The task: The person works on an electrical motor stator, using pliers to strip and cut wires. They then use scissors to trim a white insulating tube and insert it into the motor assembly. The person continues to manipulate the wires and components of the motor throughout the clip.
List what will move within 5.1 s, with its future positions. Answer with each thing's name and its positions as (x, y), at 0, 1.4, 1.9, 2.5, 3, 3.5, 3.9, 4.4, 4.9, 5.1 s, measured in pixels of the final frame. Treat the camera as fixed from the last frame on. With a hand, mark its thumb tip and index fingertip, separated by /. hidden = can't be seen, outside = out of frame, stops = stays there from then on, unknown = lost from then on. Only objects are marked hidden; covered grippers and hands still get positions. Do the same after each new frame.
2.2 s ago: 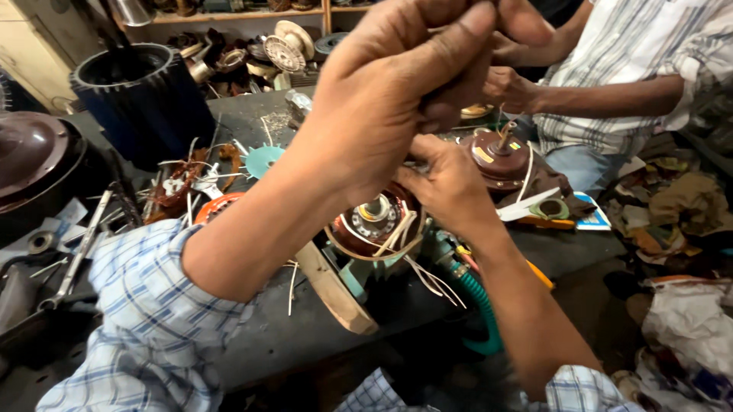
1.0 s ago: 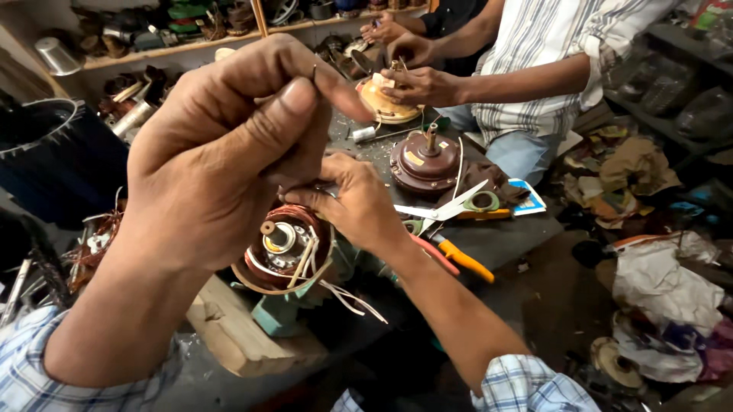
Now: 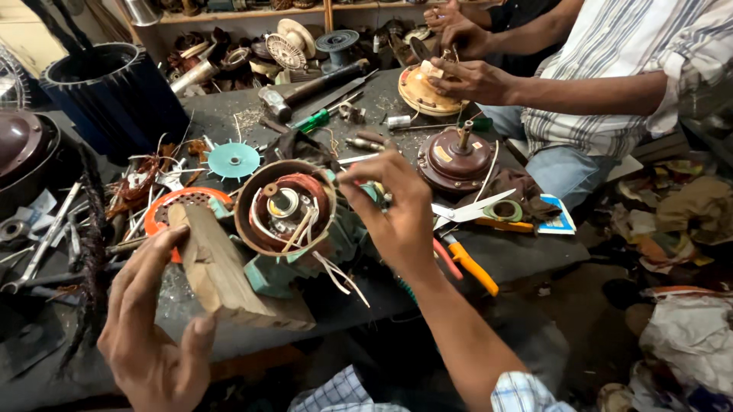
green-handled scissors: (460, 214) (460, 214) (460, 214) (460, 214) (460, 214) (475, 199) (599, 202) (683, 324) (627, 299) (599, 279)
left hand: (206, 301)/(156, 240) (204, 320)/(152, 245) (213, 221)/(216, 154) (324, 183)/(326, 168) (268, 261)/(296, 218) (229, 346)/(243, 332) (294, 361)/(312, 361) (418, 389)/(445, 374) (434, 411)/(441, 382) outside/(426, 384)
right hand: (341, 187)/(343, 177) (396, 310)/(395, 293) (436, 274)/(434, 258) (473, 262)/(476, 245) (484, 230)/(483, 200) (519, 218)/(514, 194) (613, 244)/(651, 221) (639, 349)/(710, 344) (606, 325)/(613, 300) (570, 299)/(577, 275)

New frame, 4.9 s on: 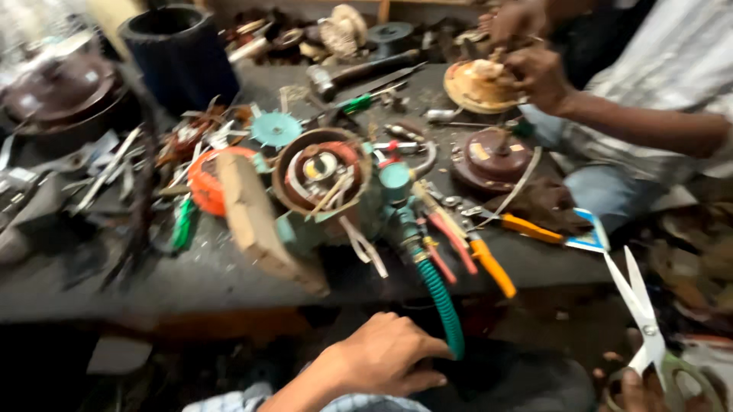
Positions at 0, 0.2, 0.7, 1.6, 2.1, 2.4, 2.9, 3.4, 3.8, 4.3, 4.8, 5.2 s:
green-handled scissors: (651, 334) (623, 309) (553, 293) (529, 305) (515, 301) (516, 300) (522, 308) (571, 362) (549, 368) (538, 372) stops
orange-handled wire stripper: (487, 233) (487, 233) (487, 233) (487, 233) (487, 233) (487, 233) (487, 233) (487, 233) (512, 234) (529, 241) (550, 249) (596, 246)
left hand: (435, 385)/(446, 361) (423, 389)/(431, 362) (348, 372)/(350, 350) (249, 262)/(242, 220) (249, 249)/(251, 211) (262, 248)/(254, 233) (412, 345)/(431, 313) (503, 229)/(483, 182) (500, 214)/(466, 177) (494, 215)/(469, 172) (493, 224)/(477, 173) (497, 197)/(464, 159)
right hand: (623, 355)/(635, 333) (589, 322)/(601, 301) (529, 300)/(542, 280) (523, 322)/(545, 300) (508, 343)/(536, 313) (498, 336)/(533, 302) (509, 345)/(536, 317) (567, 400)/(581, 369) (545, 411)/(555, 380) (531, 404)/(538, 375) (534, 406)/(540, 379) (539, 410)/(542, 384)

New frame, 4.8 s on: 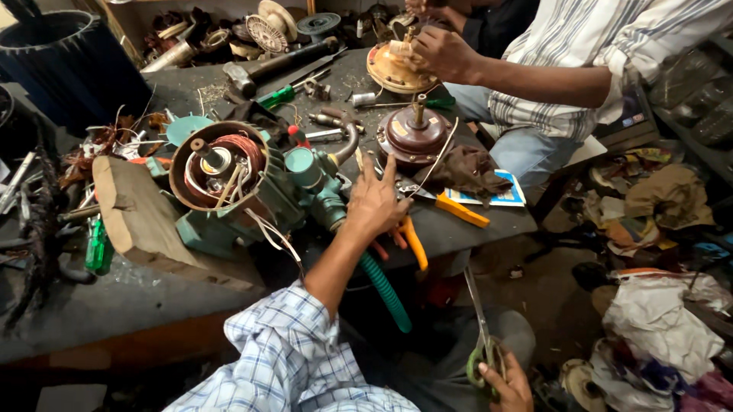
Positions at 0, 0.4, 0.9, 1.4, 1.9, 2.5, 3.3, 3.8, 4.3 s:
green-handled scissors: (483, 333) (485, 335) (490, 338) (514, 332) (442, 271) (468, 239) (498, 249) (517, 243) (507, 230)
bundle of cream insulating tubes: (361, 159) (361, 159) (361, 159) (361, 159) (373, 181) (387, 207) (375, 210) (411, 228) (436, 227)
orange-handled wire stripper: (426, 212) (439, 195) stops
left hand: (411, 200)/(389, 153) (411, 173)/(377, 141) (406, 165)/(371, 123) (403, 180)/(383, 163) (377, 168)/(362, 127) (384, 169)/(355, 131) (377, 199)/(355, 154) (418, 226)/(409, 172) (435, 239)/(430, 188)
right hand: (483, 366)/(488, 340) (488, 369)/(490, 344) (492, 371)/(497, 343) (522, 375)/(511, 340) (434, 310)/(452, 268) (451, 269)/(473, 241) (489, 277)/(492, 246) (489, 278)/(500, 243) (484, 265)/(489, 208)

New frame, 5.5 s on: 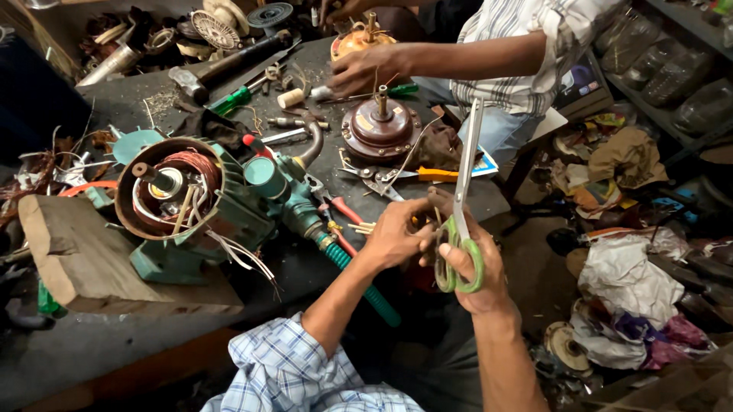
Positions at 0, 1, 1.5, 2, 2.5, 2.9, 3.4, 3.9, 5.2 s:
green-handled scissors: (459, 214) (445, 298) (416, 280) (407, 255) (394, 263) (393, 252) (392, 247) (396, 253) (330, 228)
bundle of cream insulating tubes: (369, 229) (431, 206) (431, 200) (430, 192) (425, 204) (422, 195) (413, 188) (367, 203) (184, 293)
short white insulating tube: (438, 216) (402, 196) (396, 198) (384, 194) (373, 189) (364, 182) (364, 185) (331, 168) (417, 234)
left hand: (433, 228)/(441, 214) (397, 188)/(411, 177) (389, 188)/(404, 180) (389, 187)/(397, 170) (396, 194)/(387, 168) (380, 187)/(382, 166) (372, 185)/(385, 173) (339, 167)/(354, 158) (217, 295)/(157, 232)
right hand: (444, 249)/(435, 196) (446, 344)/(426, 294) (439, 304)/(398, 281) (420, 264)/(402, 266) (401, 273)/(390, 267) (411, 260)/(394, 268) (403, 260)/(392, 259) (384, 271)/(388, 252) (420, 236)/(415, 226)

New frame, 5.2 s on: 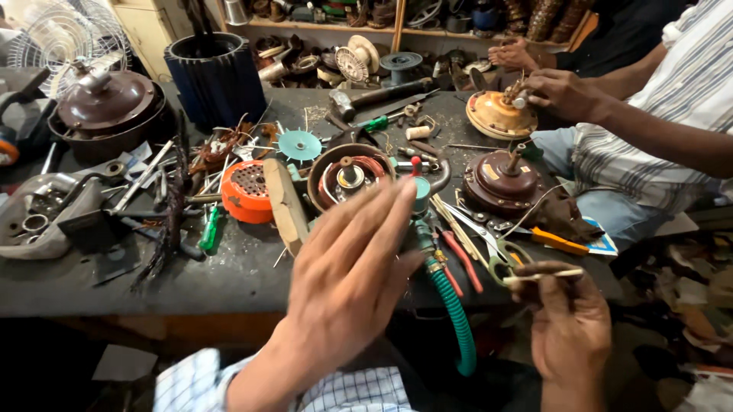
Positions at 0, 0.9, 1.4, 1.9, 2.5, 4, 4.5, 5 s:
short white insulating tube: (543, 276) (606, 256) (612, 260) (575, 246) (601, 251) (503, 221) (489, 213) (460, 206)
left hand: (412, 264)/(406, 202) (460, 230)/(488, 185) (464, 228)/(487, 187) (459, 230)/(486, 188) (456, 231)/(486, 191) (449, 216)/(463, 185) (432, 208)/(446, 179) (497, 262)/(535, 212)
right hand: (545, 279)/(543, 268) (583, 250)/(643, 237) (587, 255)/(648, 243) (554, 244)/(603, 227) (576, 248)/(624, 238) (484, 219)/(511, 208) (466, 211)/(529, 171) (489, 231)/(492, 223)

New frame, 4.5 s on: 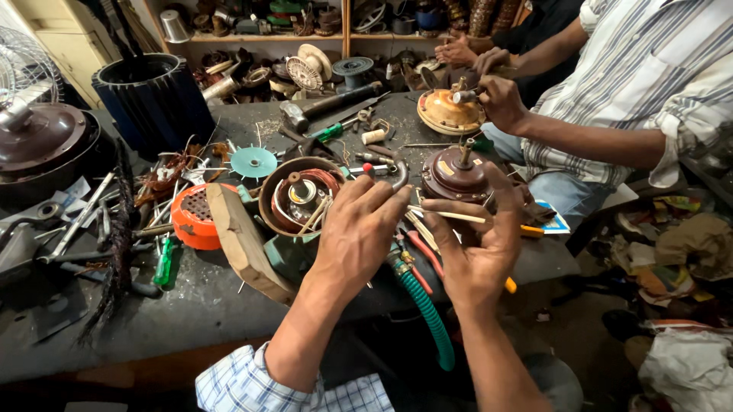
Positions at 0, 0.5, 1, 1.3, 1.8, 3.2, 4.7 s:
short white insulating tube: (451, 214) (423, 210) (397, 206) (382, 204) (345, 192) (312, 181) (323, 180)
left hand: (397, 214)/(407, 184) (460, 263)/(487, 212) (476, 288)/(517, 246) (481, 296)/(524, 260) (438, 317)/(470, 295) (314, 341)/(323, 307) (310, 353)/(319, 314)
right hand: (428, 214)/(484, 169) (456, 230)/(458, 221) (405, 231)/(410, 219) (360, 198)/(365, 185) (333, 188)/(332, 174) (322, 214)/(317, 205) (353, 212)/(327, 193)

